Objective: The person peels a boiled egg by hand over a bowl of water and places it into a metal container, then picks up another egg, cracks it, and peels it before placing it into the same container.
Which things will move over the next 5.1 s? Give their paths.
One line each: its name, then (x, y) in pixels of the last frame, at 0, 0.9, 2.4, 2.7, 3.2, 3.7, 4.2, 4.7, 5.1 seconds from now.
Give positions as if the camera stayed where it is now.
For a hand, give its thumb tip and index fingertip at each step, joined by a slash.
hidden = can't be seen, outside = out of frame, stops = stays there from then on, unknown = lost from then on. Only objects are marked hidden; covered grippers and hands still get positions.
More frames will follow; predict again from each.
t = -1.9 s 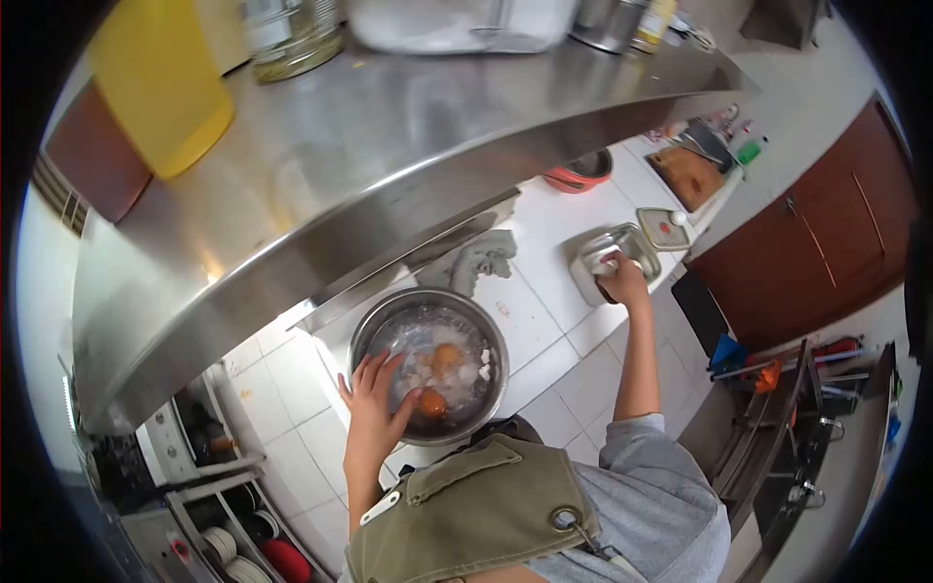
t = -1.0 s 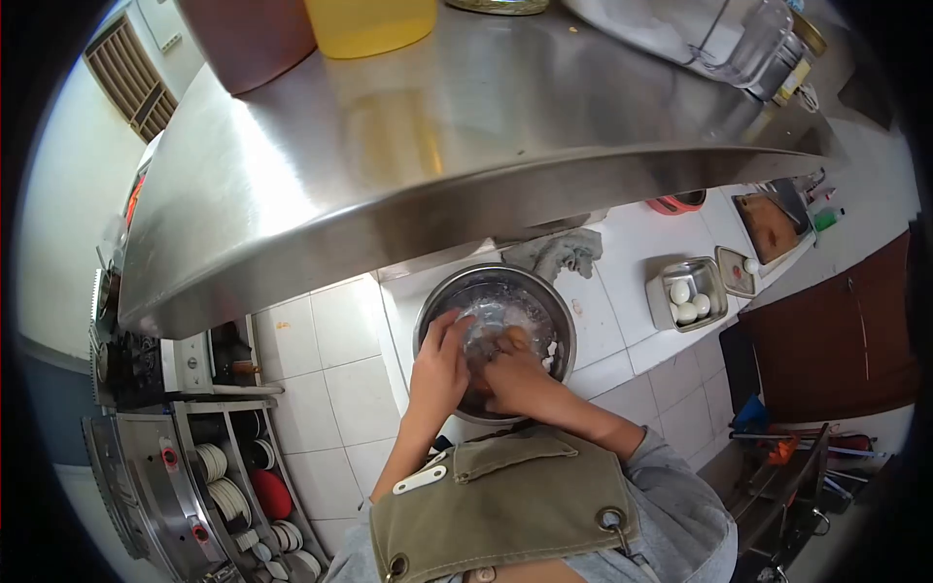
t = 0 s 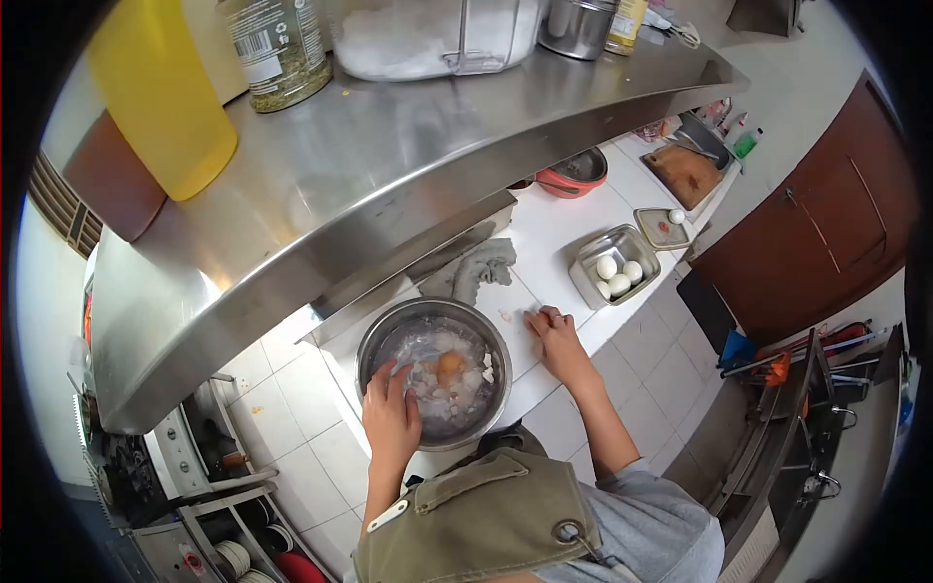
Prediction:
brown boiled egg: (541, 321) (533, 314) (540, 318) (543, 324) hidden hidden hidden (531, 283) (534, 282)
right hand: (546, 341)/(530, 315) (531, 328)/(527, 305) (533, 333)/(551, 309) (525, 330)/(535, 300) (515, 293)/(542, 269) (516, 271)/(536, 245) (515, 385)/(534, 342) (519, 240)/(537, 225) (530, 229)/(538, 227)

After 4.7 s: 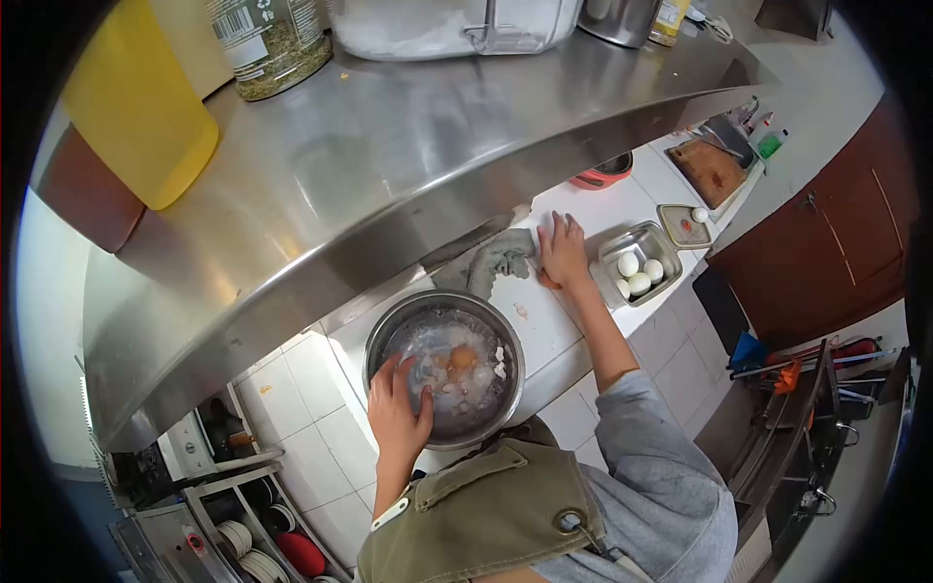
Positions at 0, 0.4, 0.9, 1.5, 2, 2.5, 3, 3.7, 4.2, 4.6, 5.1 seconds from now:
brown boiled egg: (550, 277) (553, 277) (545, 359) (461, 356) (427, 369) (425, 370) (441, 377) (423, 376) stops
left hand: (425, 390)/(412, 361) (425, 390)/(412, 361) (426, 391)/(411, 360) (444, 378)/(436, 340) (436, 385)/(419, 347) (438, 384)/(418, 350) (450, 395)/(433, 357) (443, 388)/(417, 358) (447, 393)/(424, 363) stops
right hand: (539, 232)/(558, 217) (551, 221)/(559, 219) (526, 370)/(530, 348) (449, 371)/(456, 334) (437, 382)/(425, 357) (436, 371)/(432, 360) (457, 362)/(445, 354) (439, 372)/(429, 359) (446, 372)/(446, 363) stops

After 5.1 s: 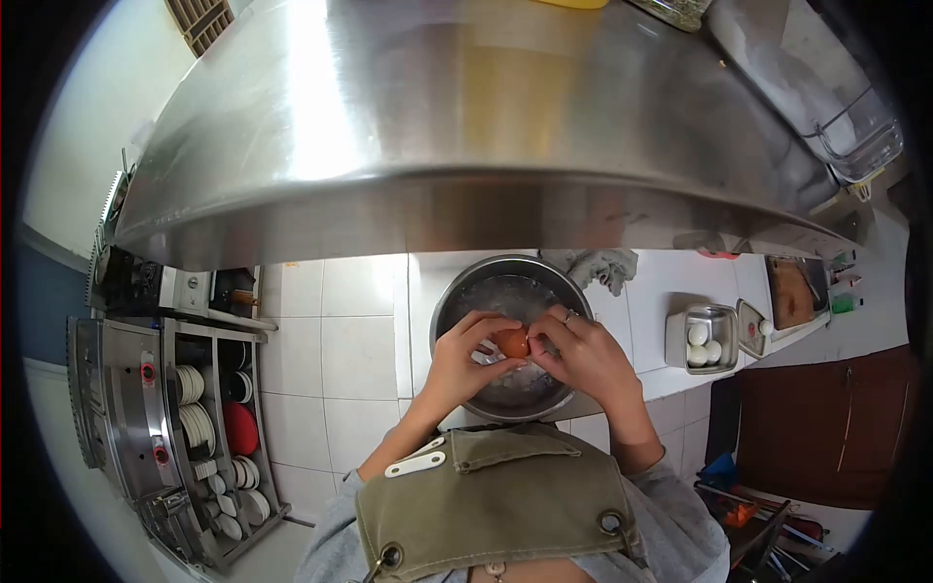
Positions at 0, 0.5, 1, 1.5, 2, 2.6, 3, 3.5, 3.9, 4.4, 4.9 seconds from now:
brown boiled egg: (513, 343) (511, 342) (511, 337) (505, 336) (507, 337) (501, 329) (502, 332) (503, 334) (496, 326) stops
left hand: (520, 362)/(515, 324) (518, 361)/(514, 323) (517, 362)/(508, 319) (515, 355)/(503, 321) (515, 356)/(507, 324) (512, 351)/(498, 313) (510, 351)/(499, 315) (513, 352)/(504, 322) (509, 345)/(488, 311) (505, 334)/(501, 312) (482, 305)/(503, 311)
right hand: (536, 343)/(542, 335) (534, 343)/(537, 333) (545, 350)/(547, 334) (524, 352)/(527, 332) (527, 353)/(533, 341) (529, 355)/(535, 346) (515, 354)/(520, 326) (518, 350)/(522, 340) (531, 350)/(529, 338) (518, 353)/(516, 322) (526, 346)/(524, 335)

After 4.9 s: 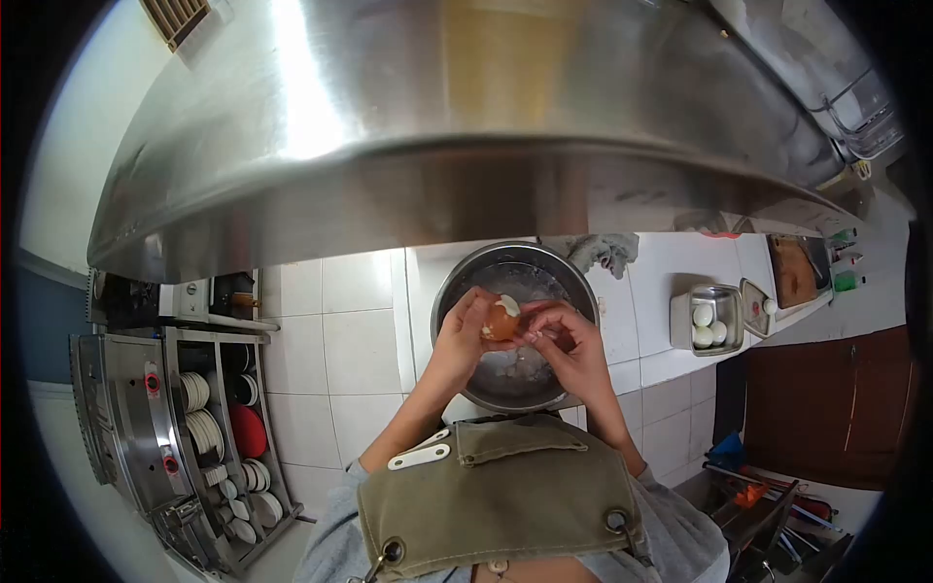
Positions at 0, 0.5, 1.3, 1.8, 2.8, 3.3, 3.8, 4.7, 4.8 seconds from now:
left hand: (482, 296)/(504, 301) (482, 293)/(508, 297) (466, 283)/(503, 301) (485, 292)/(510, 303) (474, 289)/(506, 305) (486, 294)/(506, 306) (489, 294)/(510, 306) (495, 300)/(511, 315) (489, 294)/(511, 309)
right hand: (529, 336)/(527, 325) (514, 338)/(517, 307) (529, 339)/(526, 329) (522, 338)/(514, 304) (527, 346)/(520, 311) (518, 341)/(513, 323) (518, 344)/(516, 328) (538, 348)/(535, 339) (544, 349)/(539, 341)

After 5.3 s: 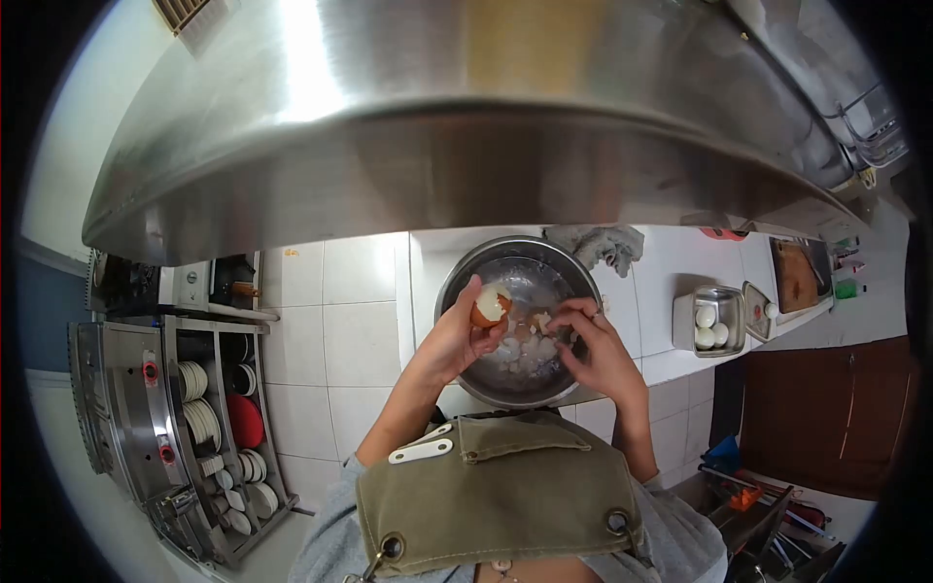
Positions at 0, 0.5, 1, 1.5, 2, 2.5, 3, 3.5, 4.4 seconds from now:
brown boiled egg: (490, 306) (508, 336) (498, 319) (489, 318) (503, 336) (505, 320) (499, 297) (508, 309) (505, 308)
left hand: (469, 270)/(512, 310) (500, 295)/(523, 341) (488, 284)/(519, 323) (467, 279)/(501, 308) (477, 282)/(519, 333) (476, 280)/(518, 310) (473, 275)/(518, 292) (482, 286)/(514, 301) (489, 291)/(509, 299)
right hand: (563, 345)/(557, 328) (524, 353)/(517, 333) (546, 349)/(545, 343) (557, 352)/(549, 330) (520, 357)/(514, 333) (534, 341)/(532, 331) (547, 343)/(544, 335) (520, 341)/(515, 310) (524, 338)/(522, 317)

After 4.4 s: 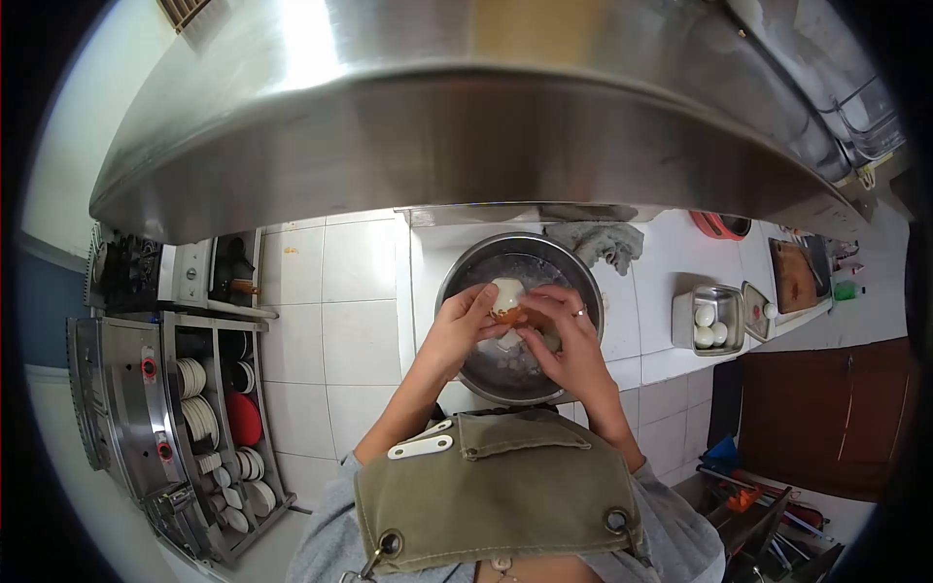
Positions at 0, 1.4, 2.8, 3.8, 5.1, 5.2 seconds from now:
brown boiled egg: (506, 302) (500, 287) (529, 317) (525, 321) (516, 318) (515, 318)
left hand: (490, 285)/(510, 293) (489, 281)/(510, 279) (534, 339)/(521, 296) (525, 338)/(515, 304) stops
right hand: (525, 331)/(523, 310) (514, 336)/(513, 328) (554, 318)/(536, 289) (544, 327)/(532, 301) (543, 318)/(536, 295) (539, 320)/(533, 296)

